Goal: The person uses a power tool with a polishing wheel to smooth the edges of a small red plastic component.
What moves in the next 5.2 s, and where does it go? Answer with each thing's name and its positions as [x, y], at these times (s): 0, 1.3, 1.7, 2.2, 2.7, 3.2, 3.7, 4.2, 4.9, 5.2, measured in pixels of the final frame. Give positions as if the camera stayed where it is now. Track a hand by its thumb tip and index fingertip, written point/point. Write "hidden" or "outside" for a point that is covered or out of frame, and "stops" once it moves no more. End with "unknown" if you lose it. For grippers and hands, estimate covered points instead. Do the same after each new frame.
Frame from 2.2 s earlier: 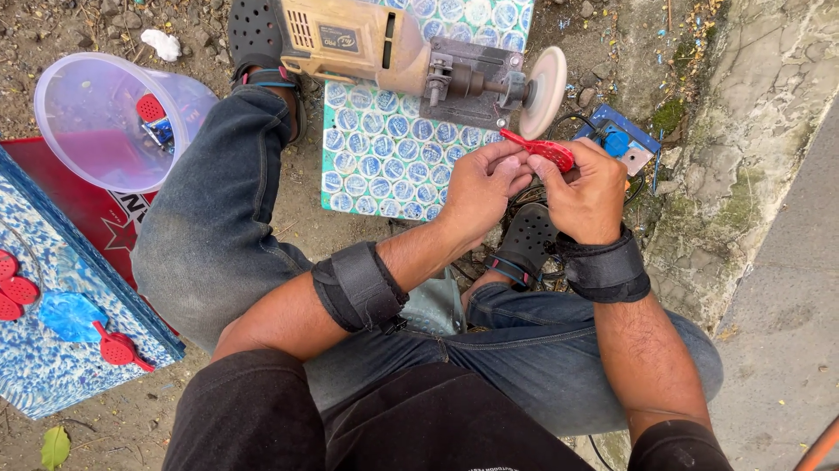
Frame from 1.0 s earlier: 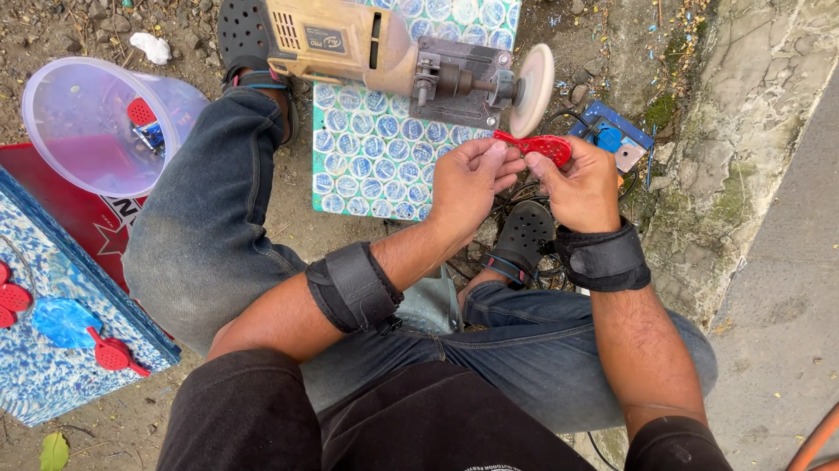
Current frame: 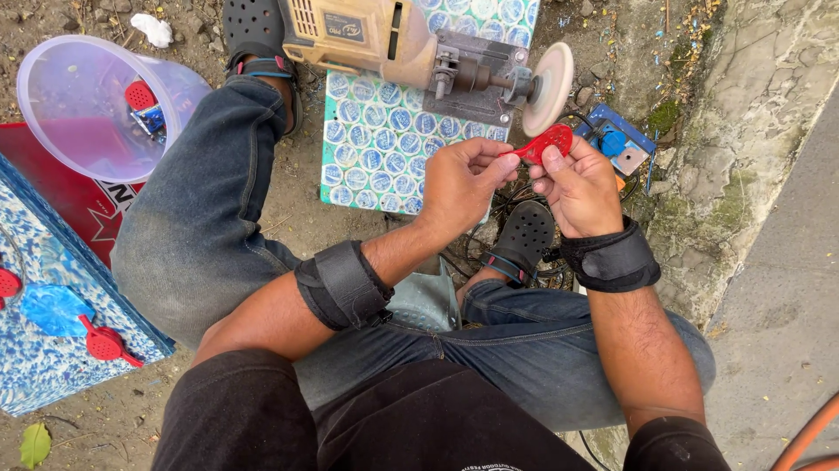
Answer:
small red plastic racket-shaped piece: [543, 144] [536, 150] [549, 137] [546, 136] [562, 130] [543, 142] [531, 144] [558, 139] [553, 138] [570, 137]
left hand: [514, 159]/[512, 150] [522, 184]/[521, 146] [531, 181]/[530, 140] [515, 159]/[508, 147] [526, 140]/[506, 128] [510, 157]/[501, 148] [495, 155]/[486, 147] [518, 145]/[510, 136] [511, 140]/[504, 128] [526, 137]/[500, 129]
right hand: [551, 150]/[543, 139] [541, 155]/[537, 142] [557, 143]/[552, 132] [551, 146]/[551, 131] [564, 140]/[568, 123] [551, 152]/[549, 136] [540, 153]/[530, 146] [566, 148]/[556, 134] [559, 149]/[553, 132] [573, 150]/[569, 133]

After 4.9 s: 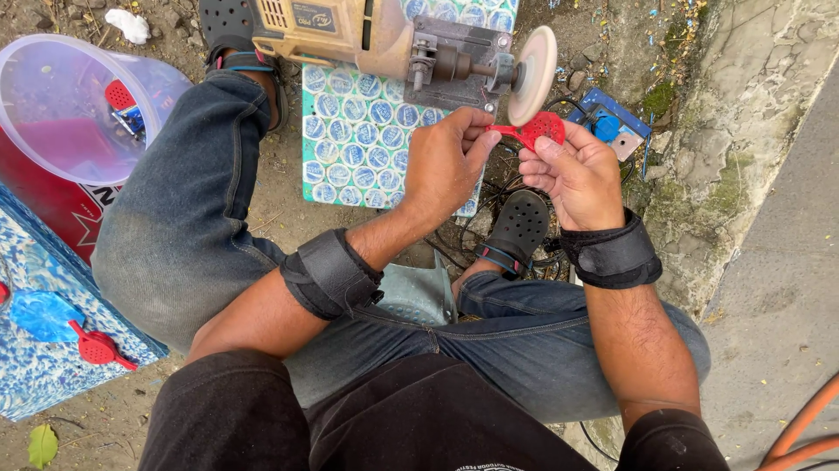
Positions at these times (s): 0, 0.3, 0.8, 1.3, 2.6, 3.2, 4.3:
small red plastic racket-shaped piece: [537, 131] [554, 130] [549, 131] [518, 143] [534, 146] [522, 141] [549, 146]
left hand: [494, 135]/[488, 122] [509, 131]/[483, 123] [506, 134]/[487, 119] [479, 148]/[469, 140] [499, 153]/[497, 139] [489, 143]/[485, 129] [511, 139]/[481, 119]
right hand: [544, 142]/[538, 125] [557, 143]/[554, 126] [550, 145]/[549, 124] [523, 156]/[516, 138] [542, 147]/[541, 134] [532, 138]/[524, 127] [556, 145]/[557, 133]

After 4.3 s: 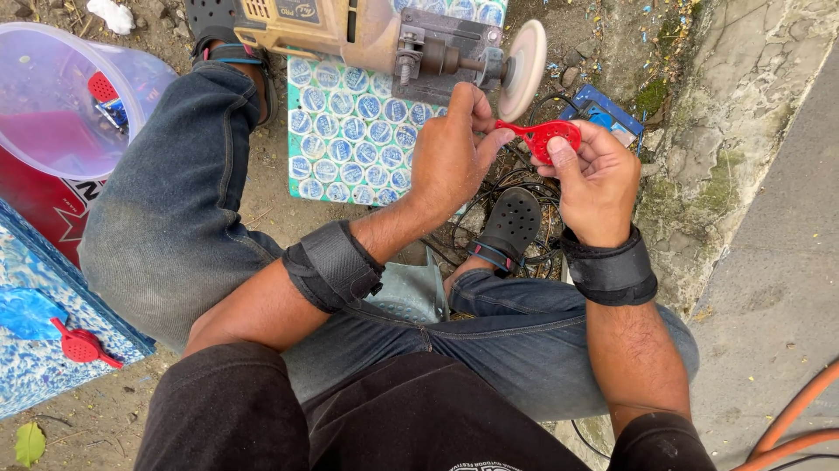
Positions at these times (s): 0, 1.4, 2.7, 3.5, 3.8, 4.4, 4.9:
small red plastic racket-shaped piece: [548, 139] [534, 137] [544, 138] [543, 141] [553, 151] [546, 136] [521, 130]
left hand: [510, 132]/[479, 111] [503, 167]/[496, 138] [488, 136]/[478, 122] [488, 138]/[478, 124] [498, 136]/[489, 120] [495, 135]/[501, 124] [477, 123]/[477, 113]
right hand: [555, 138]/[556, 126] [533, 140]/[544, 124] [549, 138]/[550, 128] [544, 147]/[546, 135] [559, 159]/[569, 144] [557, 145]/[559, 131] [529, 139]/[530, 129]

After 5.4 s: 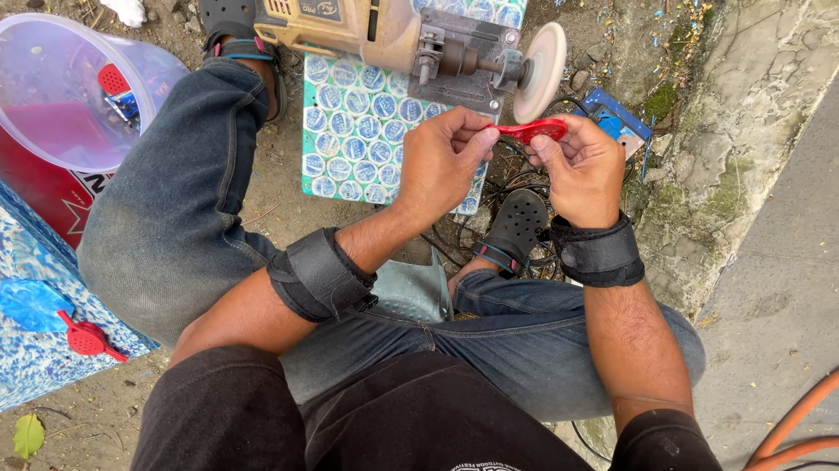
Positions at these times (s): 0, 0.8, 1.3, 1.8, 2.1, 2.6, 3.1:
left hand: [493, 132]/[490, 127] [490, 153]/[485, 151] [490, 134]/[485, 132] [504, 130]/[500, 123] [491, 141]/[487, 137] [489, 125]/[487, 120] [495, 115]/[492, 102]
right hand: [537, 137]/[542, 121] [544, 143]/[538, 133] [542, 136]/[540, 126] [556, 134]/[557, 122] [543, 139]/[541, 127] [533, 154]/[527, 142] [531, 156]/[528, 144]

